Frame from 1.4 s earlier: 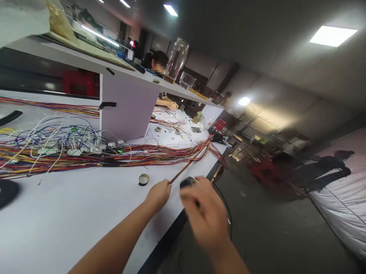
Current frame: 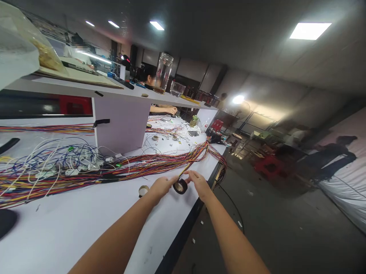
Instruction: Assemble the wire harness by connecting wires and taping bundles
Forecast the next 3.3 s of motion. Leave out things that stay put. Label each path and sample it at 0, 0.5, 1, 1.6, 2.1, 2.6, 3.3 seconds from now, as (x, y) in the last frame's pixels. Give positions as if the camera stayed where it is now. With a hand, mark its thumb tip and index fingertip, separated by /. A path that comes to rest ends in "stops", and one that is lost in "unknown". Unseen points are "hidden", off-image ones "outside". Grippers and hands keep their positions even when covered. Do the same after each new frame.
multicolored wire harness: (176, 180) (173, 183) (178, 183) (167, 206) (110, 263) outside outside
small black tape roll: (180, 186) (182, 183) (183, 198) hidden hidden (48, 241) (48, 241)
left hand: (176, 181)/(171, 187) (173, 179)/(174, 187) (179, 187)/(176, 187) (157, 217)/(153, 223) unknown
right hand: (189, 167)/(184, 170) (183, 171)/(178, 174) (174, 191)/(176, 195) (203, 198)/(198, 201) (132, 207)/(124, 200) outside outside

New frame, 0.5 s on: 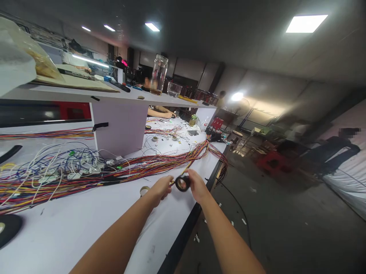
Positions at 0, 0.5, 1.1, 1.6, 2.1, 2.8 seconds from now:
multicolored wire harness: (174, 183) (179, 183) (169, 206) (114, 263) outside outside
small black tape roll: (182, 183) (184, 198) hidden hidden (53, 243) (53, 243)
left hand: (173, 179)/(174, 187) (180, 187)/(177, 187) (159, 217)/(155, 223) unknown
right hand: (183, 171)/(179, 174) (175, 190)/(177, 194) (203, 197)/(198, 199) (133, 208)/(126, 201) outside outside

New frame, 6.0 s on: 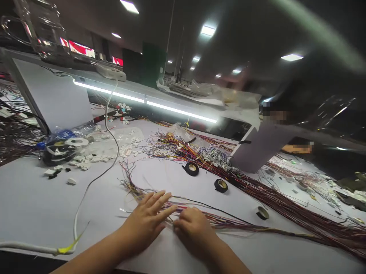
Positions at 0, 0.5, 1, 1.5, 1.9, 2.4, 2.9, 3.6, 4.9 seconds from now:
multicolored wire harness: (206, 218) (186, 208) (178, 218) (166, 212) (181, 209) (188, 214) (196, 215) (195, 214) (197, 223)
left hand: (160, 226)/(170, 216) (135, 189)/(139, 191) (118, 200)/(129, 188) (112, 161)/(113, 161) (126, 152)/(125, 150) (153, 206)/(163, 197) (162, 218)/(166, 218) (166, 210)/(165, 215) (165, 212)/(166, 215)
right hand: (180, 224)/(177, 224) (181, 183)/(180, 185) (196, 180)/(194, 184) (183, 183)/(183, 190) (186, 182)/(183, 188) (182, 192)/(180, 187) (187, 199)/(182, 200) (193, 188)/(191, 195) (197, 188)/(193, 188)

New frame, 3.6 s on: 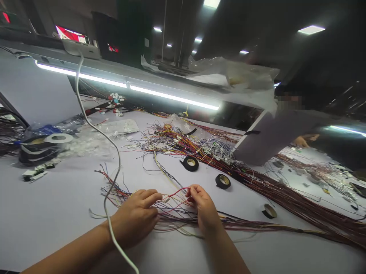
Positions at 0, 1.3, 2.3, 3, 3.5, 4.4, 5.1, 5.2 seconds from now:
multicolored wire harness: (192, 218) (193, 229) (183, 222) (182, 221) (178, 219) (183, 220) (183, 224) (183, 224)
left hand: (157, 214)/(156, 220) (157, 216)/(159, 217) (164, 185)/(165, 187) (165, 183)/(167, 189) (160, 184)/(159, 175) (149, 179)/(154, 172) (158, 182)/(163, 179) (160, 185)/(161, 175)
right hand: (190, 188)/(188, 195) (193, 188)/(190, 187) (173, 185)/(171, 185) (174, 185)/(174, 185) (174, 186)/(171, 189) (177, 182)/(178, 182) (176, 183)/(172, 179) (175, 181)/(174, 182)

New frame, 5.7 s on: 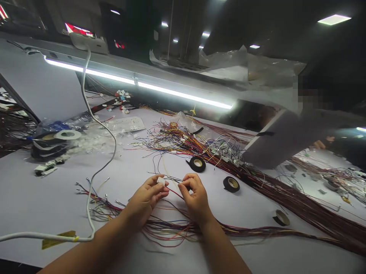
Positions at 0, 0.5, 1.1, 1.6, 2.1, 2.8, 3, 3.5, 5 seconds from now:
multicolored wire harness: (189, 228) (188, 229) (185, 228) (188, 229) (192, 231) (185, 229) (172, 222) (184, 228) (197, 217)
left hand: (165, 183)/(165, 176) (159, 183)/(160, 180) (163, 185)/(163, 183) (160, 180)/(159, 185) (166, 190)/(169, 182) unknown
right hand: (181, 185)/(181, 189) (178, 188)/(178, 192) (178, 191)/(176, 199) (168, 198)/(167, 198) (180, 190)/(175, 199) (175, 181)/(168, 188) (166, 189)/(163, 197) (167, 202)/(163, 197) (193, 169)/(191, 164)

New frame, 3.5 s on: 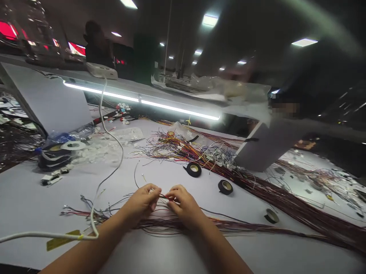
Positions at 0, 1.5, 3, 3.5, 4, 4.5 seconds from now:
multicolored wire harness: (183, 225) (194, 215) (184, 220) (186, 218) stops
large black tape roll: (194, 170) (189, 172) (186, 184) (168, 188) (167, 189) (172, 190)
left hand: (163, 188)/(159, 196) (164, 197)/(160, 200) (163, 201)/(161, 199) (163, 205)/(161, 199) (160, 206)/(161, 211) (159, 205)/(167, 205)
right hand: (167, 203)/(163, 199) (190, 173)/(188, 168) (187, 194)/(183, 186) (174, 196)/(167, 197) (170, 197)/(164, 196) (165, 200)/(156, 186)

